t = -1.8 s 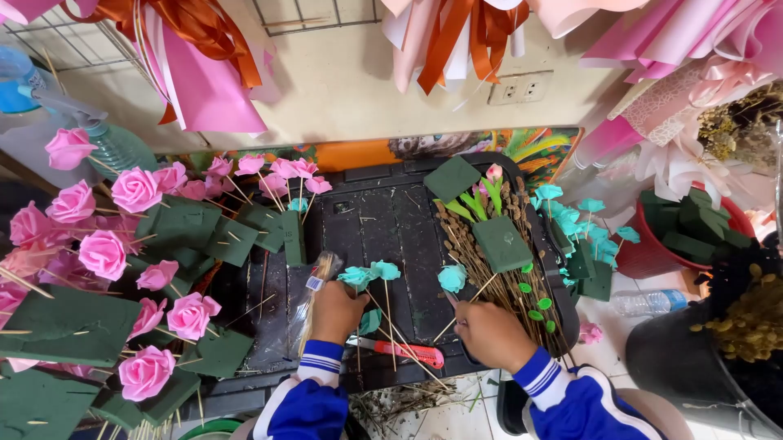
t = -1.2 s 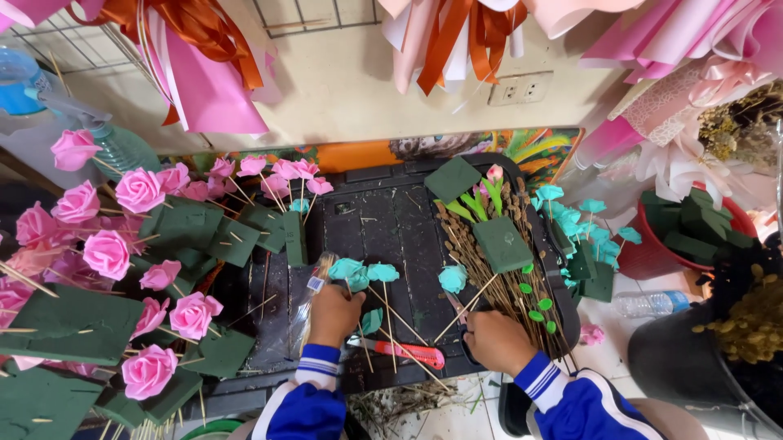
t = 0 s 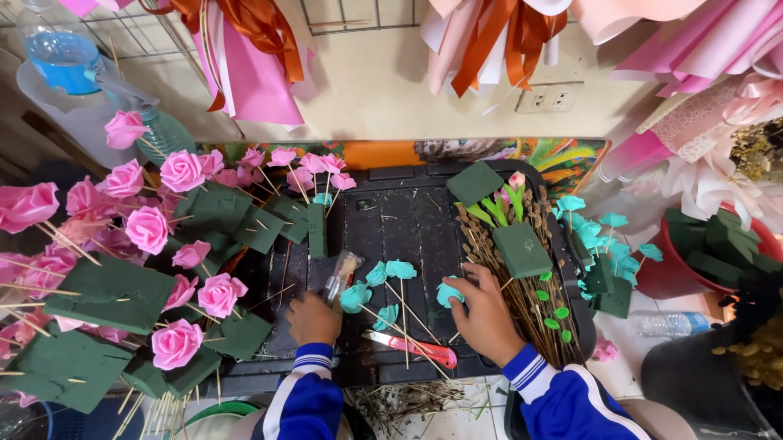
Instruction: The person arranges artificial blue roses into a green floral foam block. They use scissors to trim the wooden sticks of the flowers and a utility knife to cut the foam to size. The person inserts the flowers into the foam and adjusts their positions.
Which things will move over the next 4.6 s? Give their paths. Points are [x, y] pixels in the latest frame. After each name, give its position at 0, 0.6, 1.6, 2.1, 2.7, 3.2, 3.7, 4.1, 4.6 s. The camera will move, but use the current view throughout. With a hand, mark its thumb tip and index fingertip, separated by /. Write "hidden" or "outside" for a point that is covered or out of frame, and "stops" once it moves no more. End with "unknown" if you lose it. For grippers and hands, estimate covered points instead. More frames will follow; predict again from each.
clear packet of wooden skewers: [333, 288] [415, 296] [401, 291] [328, 283] [332, 302] stops
teal foam rose: [449, 293] [449, 293] [449, 293] [449, 293] [453, 293] [454, 282] [441, 274] [439, 269] [443, 266]
wooden skewer: hidden hidden [462, 268] [518, 265] [490, 277] [516, 264] [492, 312] stops
left hand: [331, 309]/[312, 302] [374, 316]/[381, 310] [376, 310]/[370, 304] [319, 302]/[312, 300] [446, 312]/[456, 280] [458, 292]/[451, 265] [415, 259]/[428, 253] [429, 267]/[403, 271] [432, 271]/[427, 255]
right hand: [455, 298]/[444, 280] [451, 290]/[439, 290] [492, 260]/[506, 244] [562, 248]/[576, 229] [488, 281]/[485, 276] [517, 261]/[501, 253] [470, 301]/[460, 293] [482, 295]/[472, 283] [476, 296]/[468, 291]

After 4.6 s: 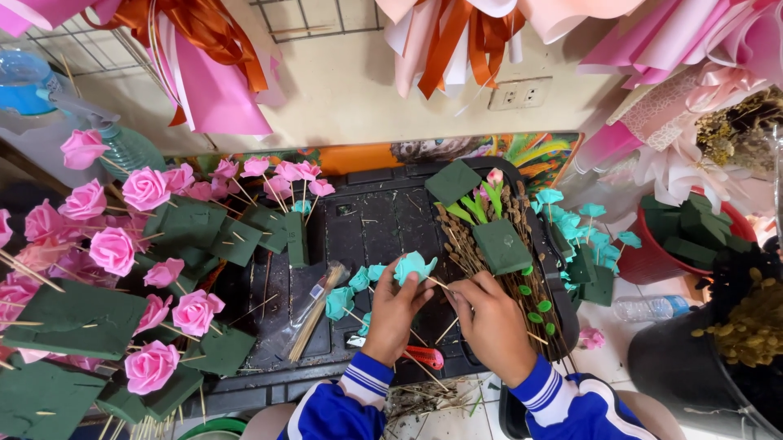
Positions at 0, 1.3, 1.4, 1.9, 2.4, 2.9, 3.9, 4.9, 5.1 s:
teal foam rose: [414, 269] [425, 274] [426, 275] [430, 279] [432, 280] [430, 281] [502, 256] [618, 207] [627, 202]
wooden skewer: [477, 306] [479, 311] [479, 313] [481, 316] [483, 316] [484, 316] [470, 291] [561, 250] [566, 247]
left hand: [413, 273]/[408, 256] [426, 285]/[422, 273] [428, 285]/[422, 272] [433, 289]/[428, 278] [435, 290]/[429, 280] [433, 290]/[427, 282] [325, 314]/[307, 301] [414, 317]/[408, 322] [444, 275]/[436, 262]
right hand: [458, 295]/[450, 290] [456, 299]/[448, 293] [458, 299]/[450, 294] [458, 299]/[454, 301] [456, 297]/[454, 301] [452, 298]/[452, 302] [478, 285]/[473, 281] [570, 244]/[560, 243] [582, 241]/[571, 235]

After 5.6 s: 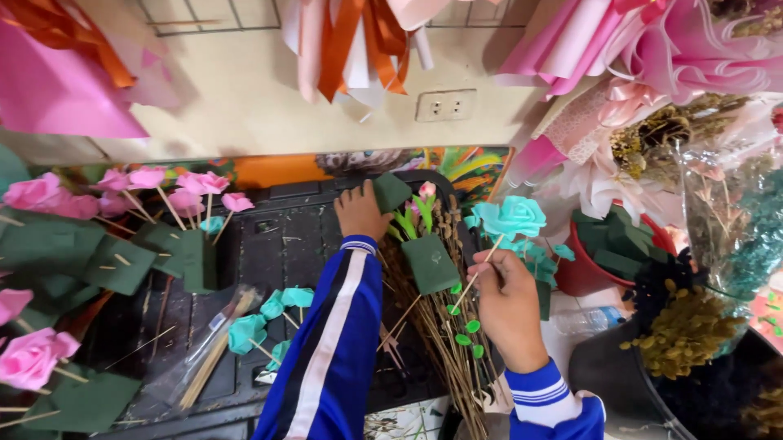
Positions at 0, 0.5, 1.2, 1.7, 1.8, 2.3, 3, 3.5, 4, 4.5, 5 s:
teal foam rose: [510, 218] [459, 216] [433, 240] [399, 291] [397, 292] [388, 302] [376, 307] [363, 307] [361, 317] [352, 317] [336, 226]
green floral foam block: [389, 192] [392, 264] [350, 330] [350, 339] [349, 338] [346, 339] [342, 340] [342, 339] [341, 340] [341, 339] [328, 326]
wooden skewer: [478, 271] [444, 283] [400, 309] [361, 325] [359, 326] [353, 332] hidden hidden hidden hidden [334, 275]
left hand: [389, 215]/[366, 183] [416, 300]/[355, 249] [344, 343]/[334, 332] [345, 352]/[338, 339] [345, 352]/[339, 339] [339, 353]/[331, 343] [338, 353]/[332, 339] [337, 351]/[332, 339] [337, 350]/[331, 339] [347, 347]/[342, 331] [332, 320]/[319, 305]
right hand: [489, 266]/[478, 259] [416, 274]/[428, 255] [402, 283]/[384, 290] [361, 317]/[356, 324] [361, 318]/[355, 324] [359, 323]/[352, 328] [350, 323]/[345, 331] [339, 322]/[345, 326] [349, 322]/[360, 338] [337, 324]/[352, 341] [346, 318]/[356, 284]

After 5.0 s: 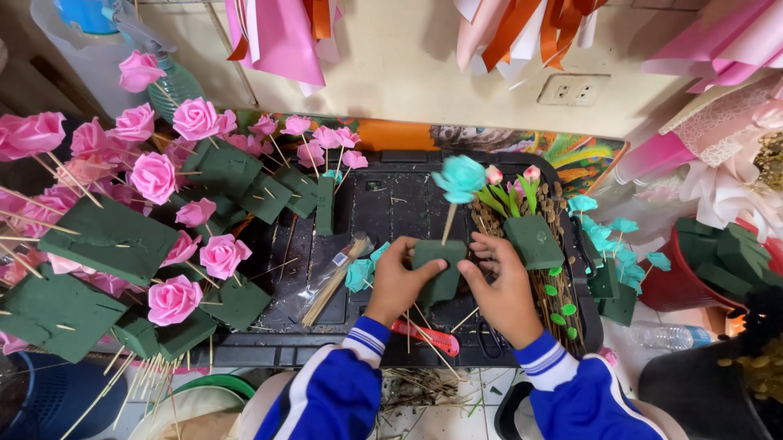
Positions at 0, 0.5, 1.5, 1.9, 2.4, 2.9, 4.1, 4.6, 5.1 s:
teal foam rose: [460, 178] [495, 195] [418, 165] [499, 223] [480, 228] [478, 231] [337, 177] [484, 248] [483, 258]
teal foam rose on a stick: [358, 275] [358, 275] [358, 275] [358, 275] [358, 275] [358, 275] [458, 184] [671, 211] [648, 195]
green floral foam block: [437, 269] [460, 293] [423, 278] [467, 326] [467, 323] [466, 323] [378, 247] [462, 284] [459, 284]
wooden skewer: [449, 224] [477, 242] [421, 217] [483, 271] [476, 269] [474, 270] [359, 212] hidden hidden
left hand: [444, 264]/[429, 249] [475, 286]/[465, 272] [432, 262]/[425, 254] [478, 314]/[469, 307] [475, 308]/[471, 296] [475, 307]/[471, 298] [380, 240]/[366, 226] [470, 292]/[462, 271] [472, 293]/[466, 273]
right hand: [463, 262]/[474, 234] [491, 245]/[483, 238] [469, 314]/[465, 299] [480, 263]/[476, 278] [470, 269]/[466, 281] [470, 272]/[463, 279] [466, 278]/[458, 282] [532, 251]/[527, 247] [521, 252]/[516, 250]

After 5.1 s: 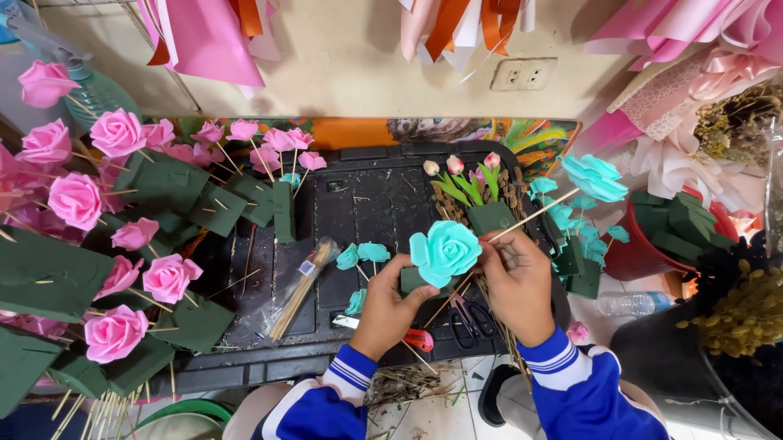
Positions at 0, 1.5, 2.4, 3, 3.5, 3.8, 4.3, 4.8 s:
teal foam rose: [445, 253] [444, 294] [432, 301] [428, 291] [433, 285] [433, 282] [431, 276] [430, 276]
teal foam rose on a stick: [595, 177] [545, 182] [551, 233] [528, 238] [512, 239] [499, 241] [483, 237] [476, 238]
green floral foam block: [423, 281] [409, 294] [409, 302] [412, 299] [414, 297] stops
left hand: [436, 290]/[430, 270] [416, 302]/[413, 283] [422, 297]/[426, 291] [419, 296]/[423, 290] [423, 297]/[425, 284] [423, 297]/[426, 278] [422, 299]/[426, 266] [424, 300]/[427, 268]
right hand: [481, 244]/[476, 242] [469, 254]/[467, 250] [472, 273]/[467, 274] [465, 274]/[457, 279] [461, 276]/[454, 275] [455, 280]/[447, 275] [460, 270]/[448, 271] [455, 273]/[445, 271]

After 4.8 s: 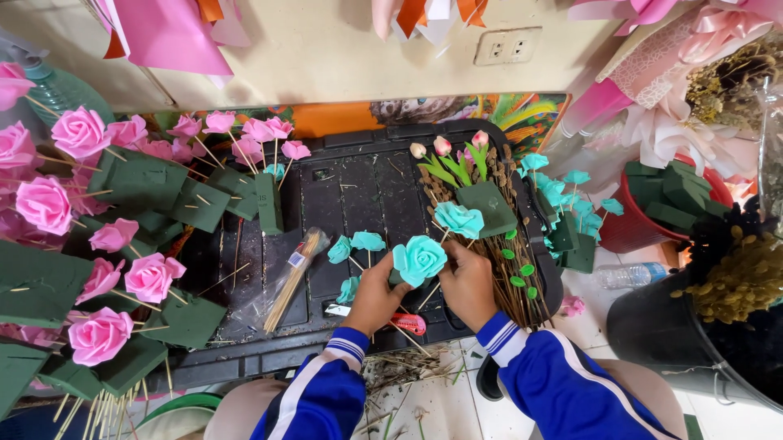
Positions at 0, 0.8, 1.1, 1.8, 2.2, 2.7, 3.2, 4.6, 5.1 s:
teal foam rose: [418, 260] [420, 261] [416, 253] [408, 224] [427, 220] [421, 216] [419, 217] [409, 244] [406, 234]
teal foam rose on a stick: [459, 220] [456, 221] [451, 222] [448, 202] [480, 171] [462, 181] [454, 192] [447, 216] [444, 204]
green floral foam block: [400, 279] [401, 279] [407, 277] [416, 285] [423, 294] [417, 290] [417, 285] [400, 270] [411, 275]
left hand: [413, 285]/[415, 253] [413, 283]/[414, 252] [414, 281]/[412, 248] [421, 285]/[418, 268] [428, 294]/[423, 276] [422, 285]/[417, 272] [422, 282]/[415, 269] [412, 275]/[405, 243] [415, 277]/[409, 252]
right hand: [443, 256]/[432, 255] [443, 251]/[433, 251] [440, 254]/[431, 252] [435, 248]/[430, 250] [461, 227]/[453, 229] [445, 234]/[438, 236] [438, 243]/[432, 246] [410, 258]/[407, 250] [427, 238]/[423, 228]

